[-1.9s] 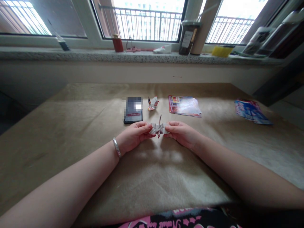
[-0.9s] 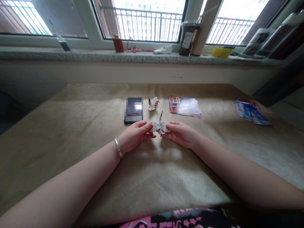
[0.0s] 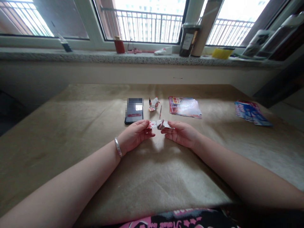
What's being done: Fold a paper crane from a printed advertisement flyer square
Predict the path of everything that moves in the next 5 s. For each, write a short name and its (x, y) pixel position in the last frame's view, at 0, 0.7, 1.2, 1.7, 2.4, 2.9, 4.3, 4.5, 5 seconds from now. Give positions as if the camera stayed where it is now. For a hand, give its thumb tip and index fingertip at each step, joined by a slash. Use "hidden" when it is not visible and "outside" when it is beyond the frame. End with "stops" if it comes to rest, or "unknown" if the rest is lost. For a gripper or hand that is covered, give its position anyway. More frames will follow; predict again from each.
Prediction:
printed paper crane: (160, 124) (160, 123) (161, 121) (162, 120) (157, 130) (158, 131) (157, 100) stops
left hand: (151, 121)/(151, 126) (149, 119)/(149, 128) (148, 118)/(148, 125) (147, 118)/(146, 125) (147, 120)/(146, 129) (143, 114)/(146, 129) (157, 137)/(159, 140) stops
right hand: (166, 123)/(162, 124) (168, 118)/(165, 123) (173, 115)/(177, 122) (174, 115)/(177, 120) (166, 128)/(163, 121) (165, 128)/(165, 127) (163, 99)/(163, 99) (162, 98)/(163, 98) (169, 109)/(167, 105)

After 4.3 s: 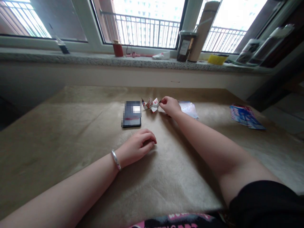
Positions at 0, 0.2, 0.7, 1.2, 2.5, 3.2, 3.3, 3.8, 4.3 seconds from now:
square advertisement flyer: (186, 109) (186, 109) (186, 109) (186, 109) (182, 110) (169, 121) (167, 125) (163, 135) (163, 142)
left hand: (154, 143)/(156, 146) (154, 142)/(155, 146) (155, 144)/(157, 146) (154, 143)/(156, 146) (154, 143)/(156, 146) (153, 143)/(156, 145) (153, 143)/(156, 145) (152, 143)/(157, 142) (153, 146)/(157, 136)
right hand: (160, 104)/(161, 104) (159, 103)/(160, 103) (166, 114)/(165, 110) (175, 121)/(173, 115) (175, 122)/(180, 123) (172, 135)/(170, 137) (172, 138)/(169, 140) (176, 150)/(173, 152) (176, 149)/(176, 149)

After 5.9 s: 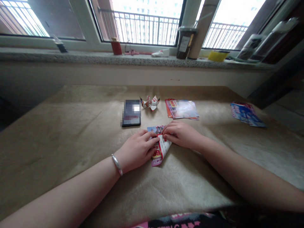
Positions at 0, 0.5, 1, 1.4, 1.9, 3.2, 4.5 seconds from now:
square advertisement flyer: (161, 146) (161, 144) (157, 140) (156, 140) (155, 140) (156, 137) (158, 137)
left hand: (156, 149)/(162, 140) (156, 147)/(160, 140) (150, 143)/(151, 142) (152, 142)/(151, 141) (150, 140)/(152, 136) (152, 138)/(153, 133) (156, 141)/(161, 132)
right hand: (164, 137)/(164, 138) (169, 142)/(165, 141) (162, 141)/(155, 134) (160, 140)/(154, 132) (159, 140)/(152, 131) (161, 138)/(155, 129) (163, 139)/(160, 137)

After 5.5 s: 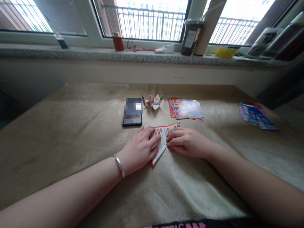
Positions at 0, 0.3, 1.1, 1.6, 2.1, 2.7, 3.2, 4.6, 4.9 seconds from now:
left hand: (158, 147)/(161, 138) (161, 150)/(167, 148) stops
right hand: (172, 146)/(168, 150) (172, 146)/(168, 149) (173, 146)/(170, 149) (174, 144)/(172, 146) (177, 140)/(175, 142) (178, 137)/(176, 138) (181, 132)/(178, 133) (181, 128)/(178, 127) (174, 142)/(168, 142)

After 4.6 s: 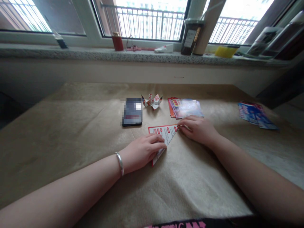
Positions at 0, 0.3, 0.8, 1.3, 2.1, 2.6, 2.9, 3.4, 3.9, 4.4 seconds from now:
square advertisement flyer: (164, 136) (163, 136) (163, 133) (162, 130) (161, 132) stops
left hand: (159, 149)/(167, 149) (159, 148)/(167, 150) (155, 145)/(161, 147) (157, 144)/(164, 141) (154, 142)/(156, 141) (149, 141)/(152, 141) (147, 141)/(149, 142) (142, 142)/(143, 144) (141, 141)/(141, 143) (141, 140)/(144, 141)
right hand: (181, 128)/(178, 126) (174, 141)/(168, 141) (173, 140)/(173, 139) (169, 141)/(165, 143) (169, 141)/(165, 143) (170, 141)/(165, 142) stops

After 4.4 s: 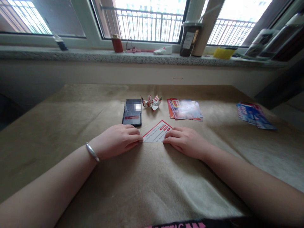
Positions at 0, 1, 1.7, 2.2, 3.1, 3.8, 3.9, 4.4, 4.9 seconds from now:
left hand: (139, 141)/(142, 142) (136, 146)/(142, 145) (144, 145)/(149, 143) (149, 150)/(157, 143) (146, 146)/(153, 142) stops
right hand: (170, 143)/(165, 143) (168, 142)/(162, 142) (167, 142)/(160, 142) (172, 141)/(165, 142) (180, 140)/(173, 144) (185, 139)/(181, 145) (186, 139)/(183, 145) (190, 139)/(186, 145) (186, 134)/(183, 138)

